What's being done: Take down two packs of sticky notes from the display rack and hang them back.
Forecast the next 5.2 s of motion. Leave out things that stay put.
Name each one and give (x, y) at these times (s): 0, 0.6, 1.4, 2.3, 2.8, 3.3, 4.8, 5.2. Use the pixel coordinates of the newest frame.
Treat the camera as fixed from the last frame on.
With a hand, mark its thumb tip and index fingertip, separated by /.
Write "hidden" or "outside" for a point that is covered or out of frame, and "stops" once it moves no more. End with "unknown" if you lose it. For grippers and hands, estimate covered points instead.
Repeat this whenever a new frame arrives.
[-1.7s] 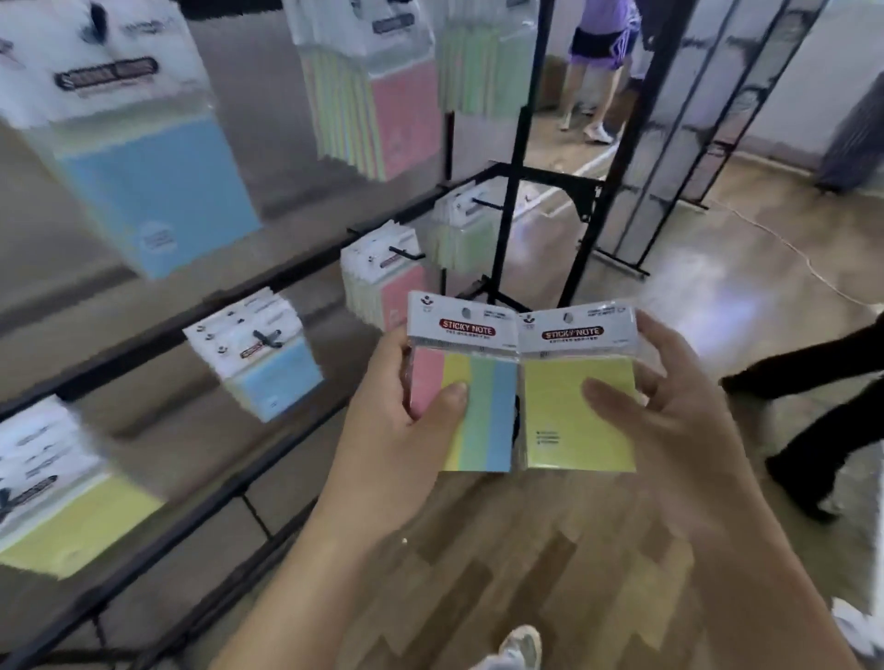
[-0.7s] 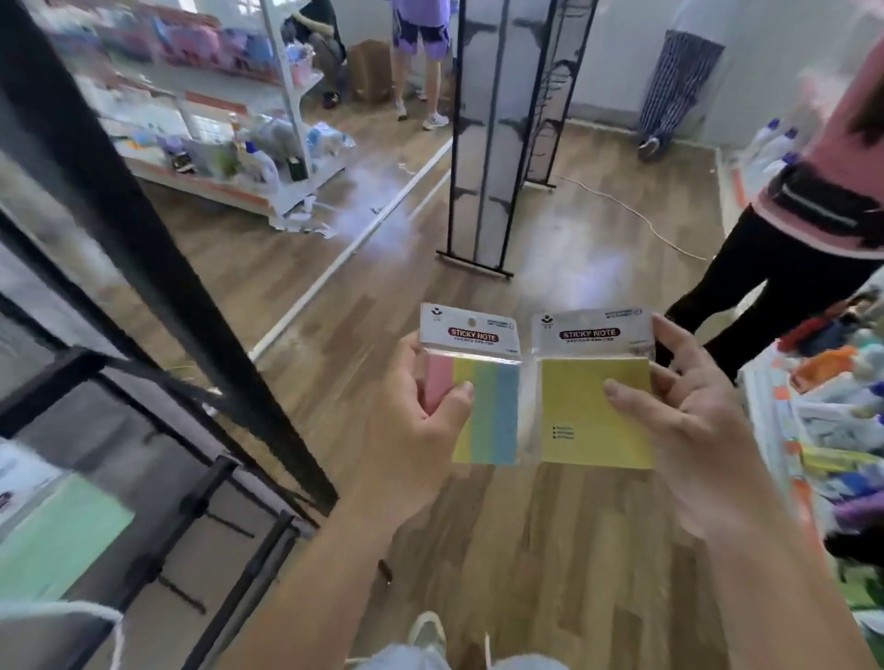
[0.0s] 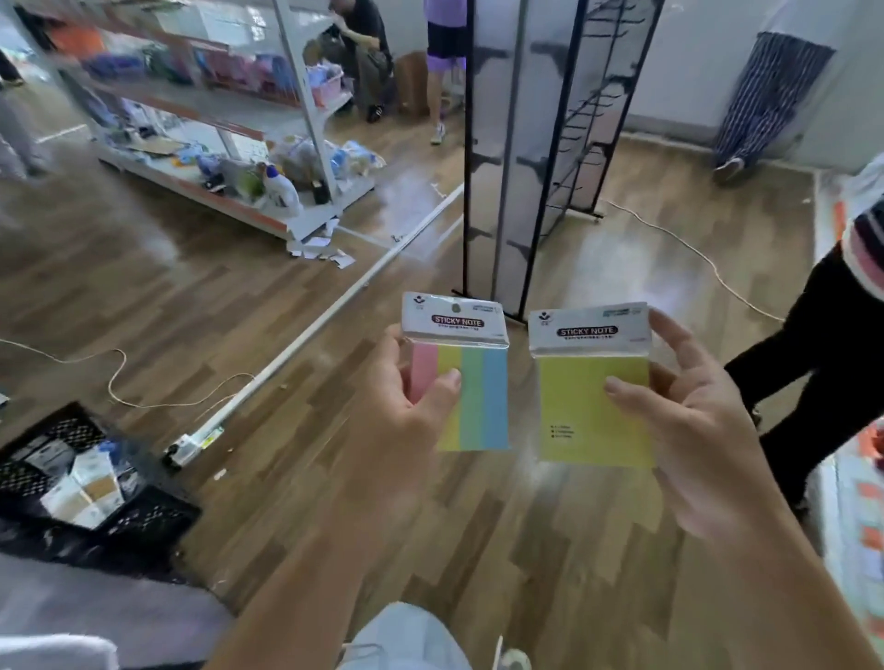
multicolor striped sticky note pack: (457, 373) (539, 182) (598, 40) outside outside outside outside outside
yellow sticky note pack: (591, 385) (634, 149) (653, 6) outside outside outside outside hidden
left hand: (460, 372)/(451, 328) (552, 138)/(550, 122) outside outside outside outside outside (651, 47)/(634, 38)
right hand: (608, 380)/(637, 304) (642, 152)/(655, 107) (658, 4)/outside outside outside outside outside (656, 17)/(638, 10)

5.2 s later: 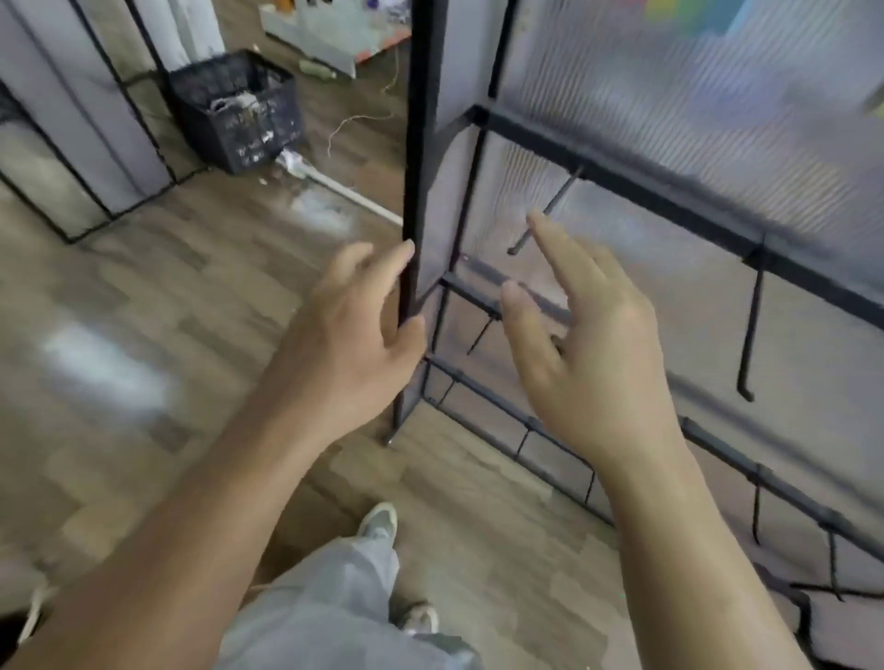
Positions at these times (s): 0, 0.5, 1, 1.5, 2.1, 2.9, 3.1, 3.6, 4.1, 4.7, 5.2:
left hand: (418, 308)/(408, 229) (80, 320)/(49, 271) outside outside outside outside outside outside outside outside outside
right hand: (515, 286)/(534, 221) (157, 290)/(177, 271) outside outside outside outside outside outside outside outside outside

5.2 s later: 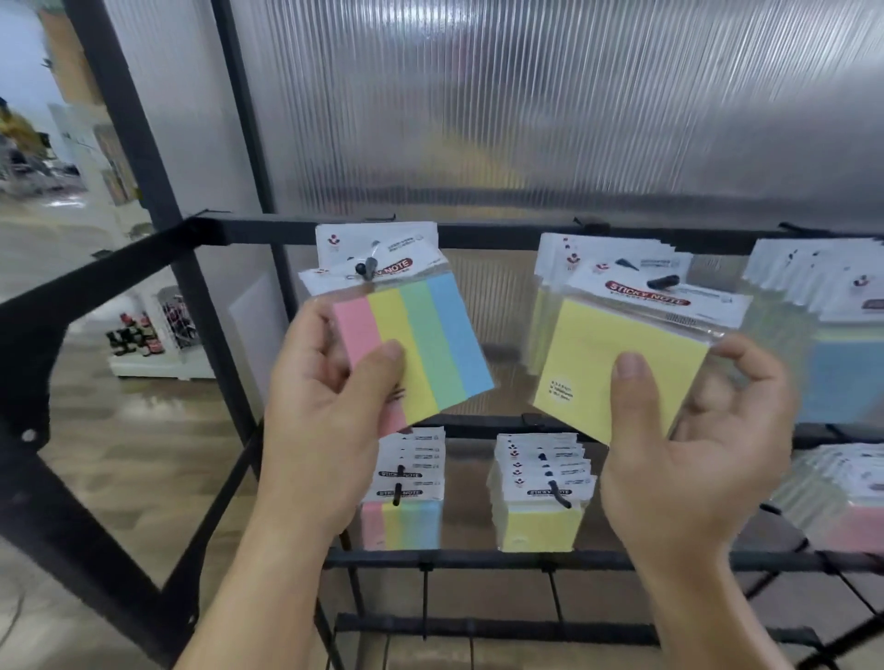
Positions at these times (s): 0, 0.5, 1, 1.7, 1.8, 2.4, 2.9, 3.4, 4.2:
multicolor striped sticky note pack: (401, 338) (387, 345) (520, 487) outside outside outside outside hidden outside
yellow sticky note pack: (633, 352) (656, 429) (667, 494) outside outside outside hidden hidden hidden
left hand: (387, 345)/(391, 311) (377, 394)/(359, 343) (511, 491)/(507, 470) outside outside outside outside unknown
right hand: (633, 357)/(717, 339) (647, 436)/(734, 411) (674, 490)/(723, 446) outside outside outside unknown

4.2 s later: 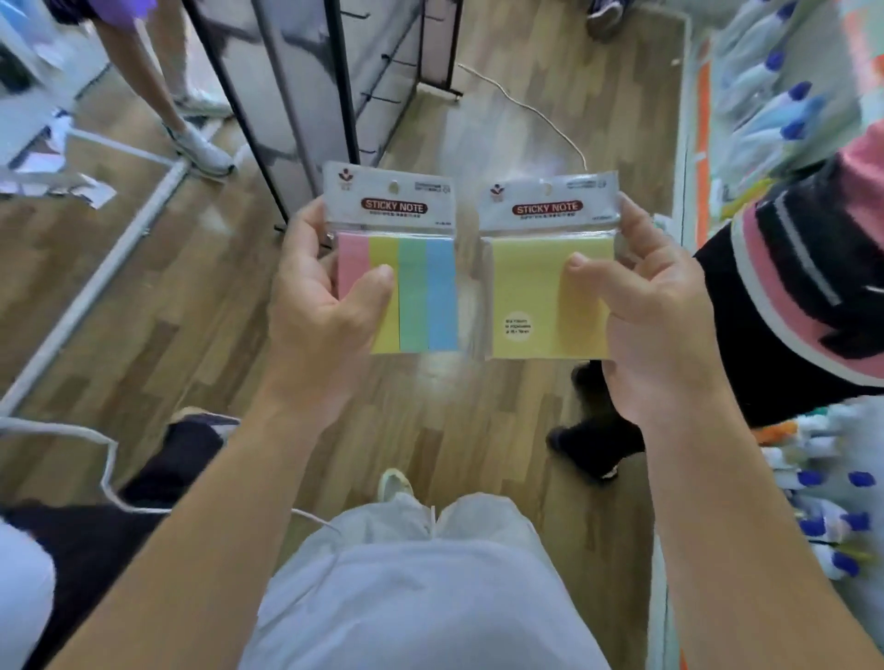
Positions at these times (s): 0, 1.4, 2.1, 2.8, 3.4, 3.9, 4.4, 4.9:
multicolor striped sticky note pack: (394, 260) outside outside outside outside outside hidden hidden
yellow sticky note pack: (551, 267) outside outside outside outside hidden hidden hidden
left hand: (387, 273)/(361, 202) outside outside outside outside outside outside (370, 80)/(336, 119)
right hand: (568, 260)/(577, 195) outside outside outside outside outside outside (345, 83)/(306, 120)

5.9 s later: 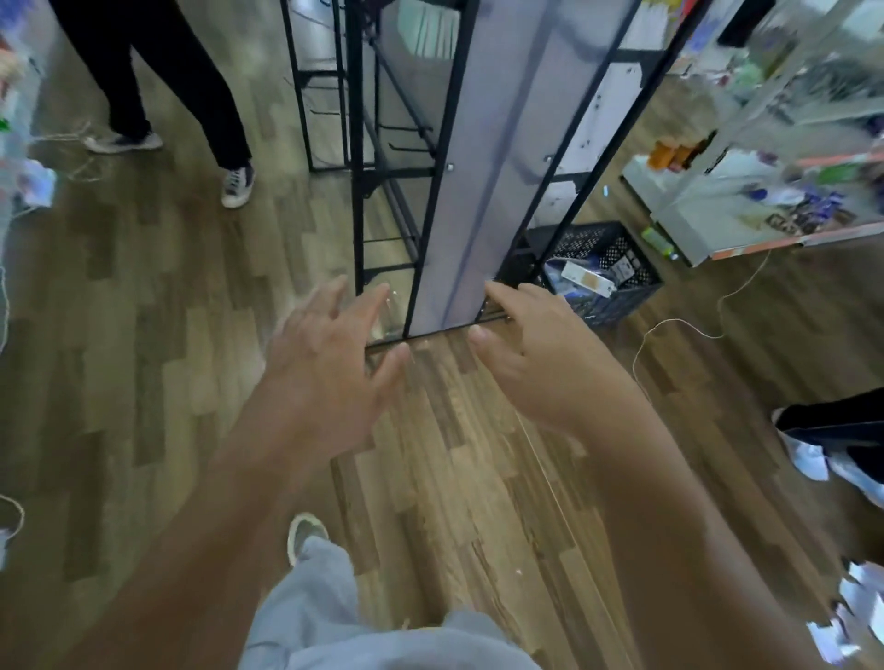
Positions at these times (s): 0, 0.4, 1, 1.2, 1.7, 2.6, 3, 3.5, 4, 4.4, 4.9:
left hand: (403, 336)/(382, 266) (275, 119)/(274, 73) outside outside outside outside outside outside outside outside outside
right hand: (472, 321)/(483, 277) (341, 128)/(375, 102) outside outside outside outside outside outside outside outside outside

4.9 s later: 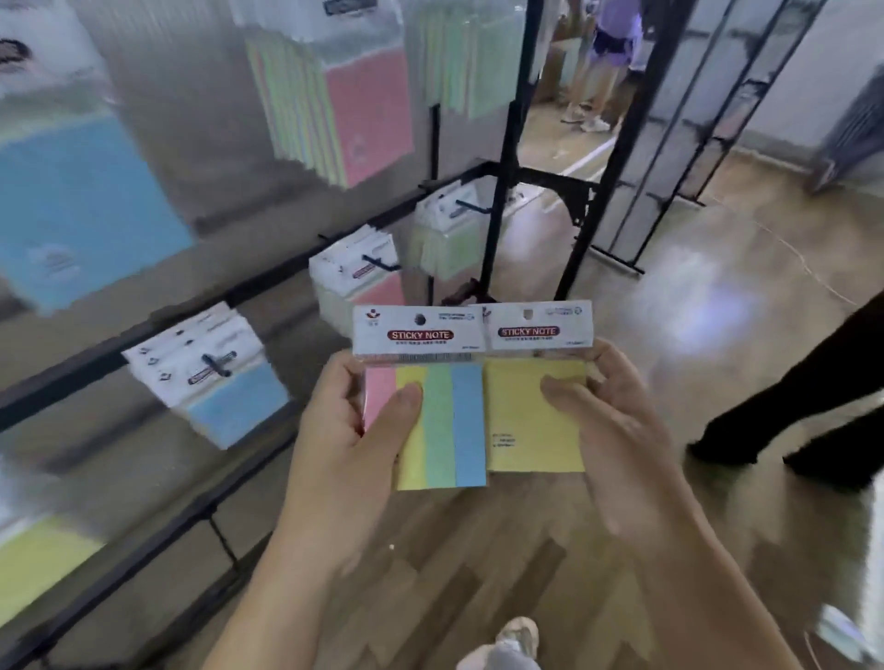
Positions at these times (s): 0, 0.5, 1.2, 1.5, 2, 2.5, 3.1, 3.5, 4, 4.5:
multicolor striped sticky note pack: (421, 398) (671, 311) (792, 168) (811, 135) (829, 81) (841, 20) outside outside outside outside
yellow sticky note pack: (537, 387) (768, 319) (855, 194) (857, 162) (869, 96) (863, 43) outside outside outside outside
left hand: (407, 385)/(410, 360) (666, 305)/(665, 288) (795, 170)/(784, 161) (811, 135)/(804, 129) (829, 84)/(820, 65) (839, 24)/(846, 7) outside outside outside outside
right hand: (546, 388)/(536, 349) (771, 320)/(779, 292) (864, 191)/(870, 176) (865, 160)/(870, 147) (872, 96)/(879, 85) (869, 39)/outside outside outside outside outside

